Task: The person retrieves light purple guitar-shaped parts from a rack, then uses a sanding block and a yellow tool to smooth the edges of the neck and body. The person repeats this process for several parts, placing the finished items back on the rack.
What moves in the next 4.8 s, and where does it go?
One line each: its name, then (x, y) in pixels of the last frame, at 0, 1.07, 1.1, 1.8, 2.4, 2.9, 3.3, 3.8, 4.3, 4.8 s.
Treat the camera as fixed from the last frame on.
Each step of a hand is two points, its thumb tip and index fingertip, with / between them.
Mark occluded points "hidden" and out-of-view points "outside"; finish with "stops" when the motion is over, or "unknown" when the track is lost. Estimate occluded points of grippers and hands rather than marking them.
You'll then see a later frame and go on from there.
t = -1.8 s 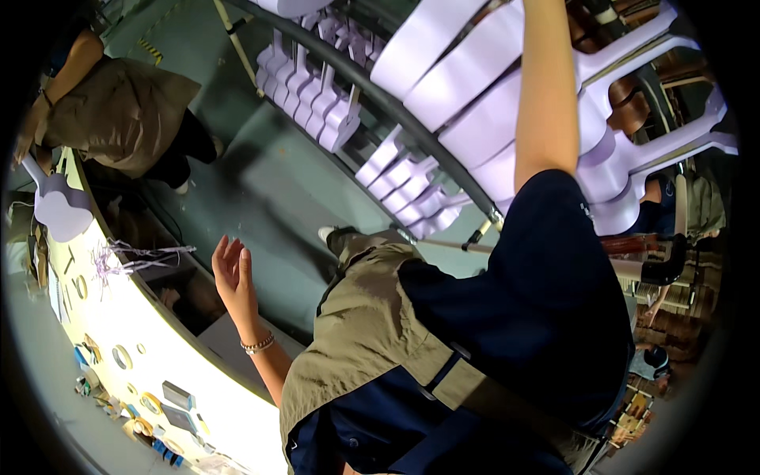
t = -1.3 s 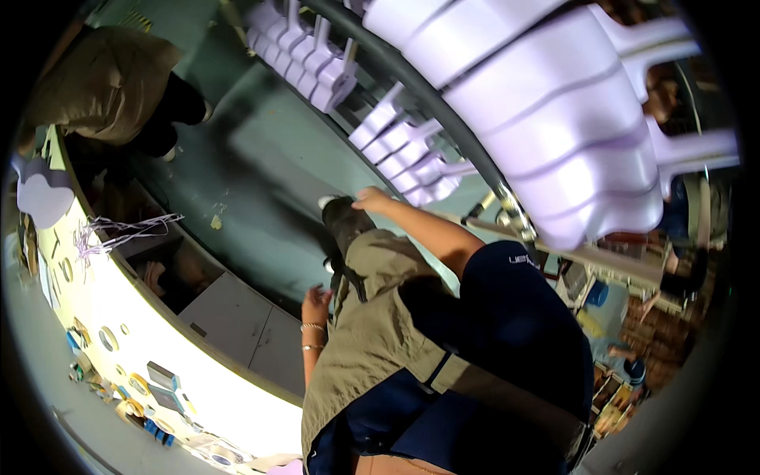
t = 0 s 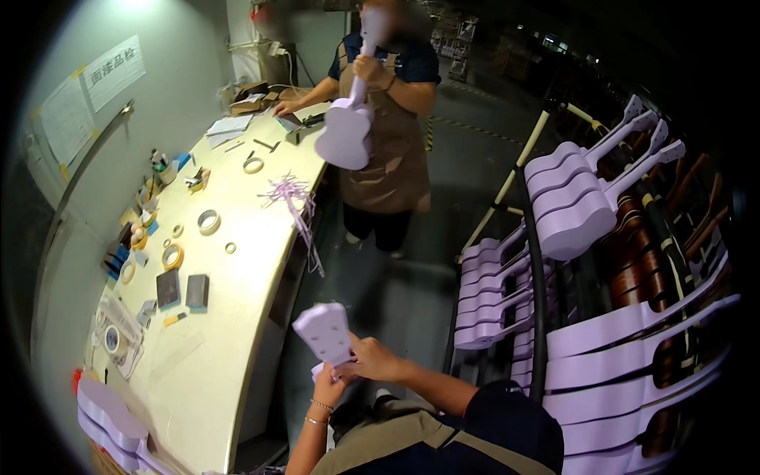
light purple ukulele with taped fretboard: (330, 354) (212, 408) (212, 406) (198, 430) (211, 425) (209, 440) (212, 454) (220, 464) (219, 464) (241, 451)
left hand: (349, 378)/(341, 360) (184, 450)/(177, 452) (184, 450)/(178, 453) outside (186, 469)/(172, 472) (185, 470)/outside outside outside outside outside
right hand: (332, 369)/(333, 343) (236, 300)/(235, 326) (235, 300)/(234, 327) (204, 320)/(211, 350) (227, 345)/(226, 347) (224, 358)/(208, 347) (231, 373)/(198, 358) (235, 369)/(204, 361) (243, 371)/(216, 362) (233, 414)/(177, 386)

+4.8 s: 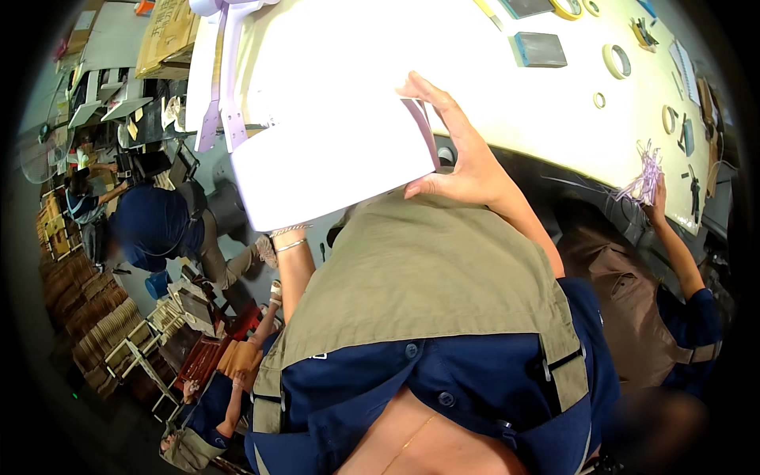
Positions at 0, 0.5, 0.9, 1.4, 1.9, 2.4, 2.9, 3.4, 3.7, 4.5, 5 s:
light purple ukulele with taped fretboard: (327, 160) (325, 126) (318, 132) (346, 96) (303, 96) (322, 109) (336, 118) (370, 104) (368, 92) (221, 101) (248, 34)
left hand: (261, 175)/(275, 161) (246, 174)/(259, 160) (204, 149)/(219, 135) (287, 92)/(274, 45) (203, 110)/(215, 91) (214, 137)/(234, 119) (236, 128)/(245, 102) (253, 131)/(253, 74) (228, 135)/(230, 81) (223, 51)/(209, 39) outside
right hand: (404, 199)/(416, 79) (449, 131)/(443, 59) (432, 133)/(464, 57) (442, 123)/(471, 51) (496, 90)/(477, 71) (500, 101)/(457, 85) (502, 119)/(476, 102) (523, 129)/(502, 98) (518, 101)/(489, 86) (496, 80)/(450, 84) (454, 57)/(437, 30)

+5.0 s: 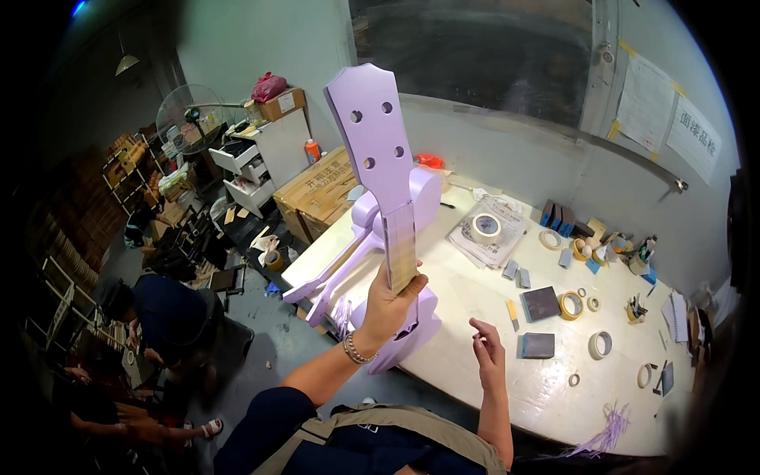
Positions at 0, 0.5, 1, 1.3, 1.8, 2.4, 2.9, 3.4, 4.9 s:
light purple ukulele with taped fretboard: (401, 285) (428, 281) (432, 285) (436, 287) (484, 338) (500, 420) (494, 434) (493, 428) (439, 288)
left hand: (423, 279)/(414, 262) (455, 277)/(446, 261) (459, 275)/(449, 259) (464, 273)/(456, 261) (481, 298)/(487, 280) (500, 403)/(521, 375) (501, 418)/(519, 395) (497, 410)/(516, 390) (462, 243)/(462, 221)
right hand: (474, 341)/(473, 323) (457, 332)/(461, 304) (455, 331)/(460, 306) (464, 330)/(469, 308) (531, 396)/(520, 376) unknown

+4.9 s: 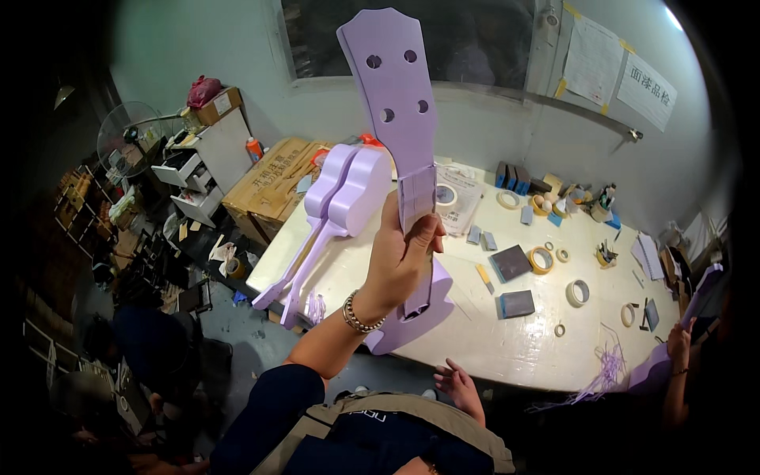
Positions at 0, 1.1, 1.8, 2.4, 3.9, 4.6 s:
light purple ukulele with taped fretboard: (416, 267) (371, 269) (373, 286) (406, 296) (419, 287) (411, 299)
small roll of masking tape: (559, 330) (559, 330) (559, 330) (559, 330) (486, 267) (492, 241)
left hand: (431, 217)/(427, 194) (379, 214)/(370, 201) (380, 210)/(369, 196) (411, 201)/(382, 175) (455, 250)/(454, 246) (438, 239)/(435, 236)
right hand: (456, 372)/(449, 361) (453, 363)/(444, 355) (455, 368)/(447, 360) (488, 362)/(487, 363) (469, 260)/(474, 255) (458, 259)/(479, 228)

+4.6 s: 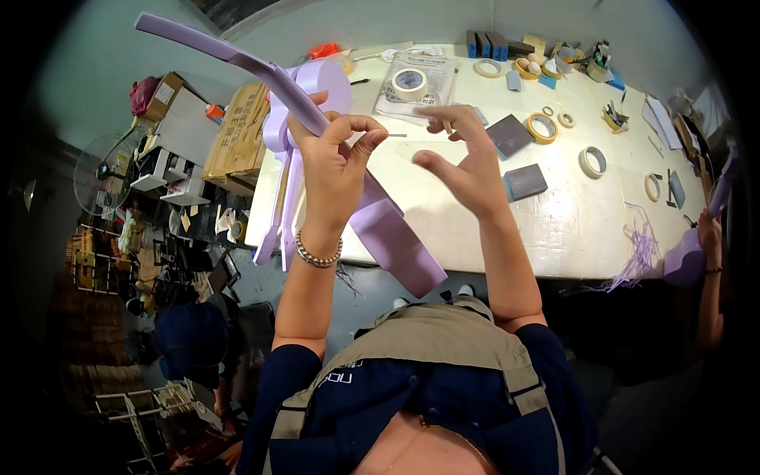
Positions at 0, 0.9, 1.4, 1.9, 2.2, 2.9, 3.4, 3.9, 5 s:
light purple ukulele with taped fretboard: (370, 214) (370, 210) (371, 209) (363, 219) (366, 226) (355, 230) (354, 208) (365, 204) (319, 240)
small roll of masking tape: (442, 116) outside (377, 66) (411, 123) (427, 134) (411, 106) (384, 17) outside (558, 229)
left hand: (381, 133)/(376, 130) (391, 140)/(389, 107) (375, 129)/(371, 92) (400, 142)/(391, 136) (401, 146)/(391, 139) (350, 149)/(347, 139) (333, 150)/(321, 112) (373, 164)/(393, 134) (230, 226)/(211, 216)
right hand: (416, 149)/(432, 103) (254, 45)/(283, 15) (394, 90)/(397, 54) (422, 143)/(417, 118) (423, 133)/(427, 129) (375, 151)/(383, 133) (367, 100)/(377, 87) (205, 58)/(222, 37) (556, 240)/(567, 221)

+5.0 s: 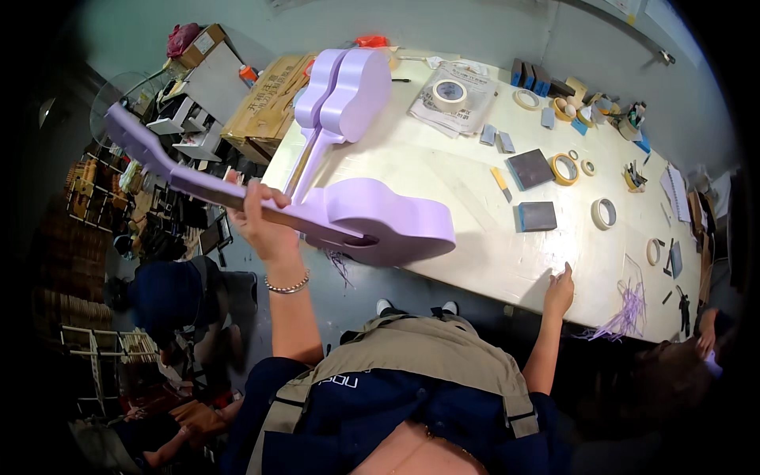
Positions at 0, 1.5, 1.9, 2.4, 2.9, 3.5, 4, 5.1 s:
light purple ukulele with taped fretboard: (338, 222) (372, 119) (375, 116) (381, 112) stops
light purple ukulele with paper-stuffed sound hole: hidden hidden hidden (374, 440) (374, 440) (374, 440) (376, 441) (450, 298)
small roll of masking tape: (558, 268) (575, 263) stops
left hand: (252, 186)/(233, 172) (335, 176)/(350, 165) (337, 163)/(355, 162) (465, 257)/(467, 266) (477, 334)/(477, 337) (449, 349)/(447, 353) (444, 365)/(442, 371) (403, 216)/(418, 237)
right hand: (553, 279)/(568, 263) (549, 292)/(562, 281) (546, 310)/(559, 303) (458, 406)/(458, 403) outside (341, 444)/(333, 438) (358, 448)/(345, 450) (521, 385)/(537, 385)

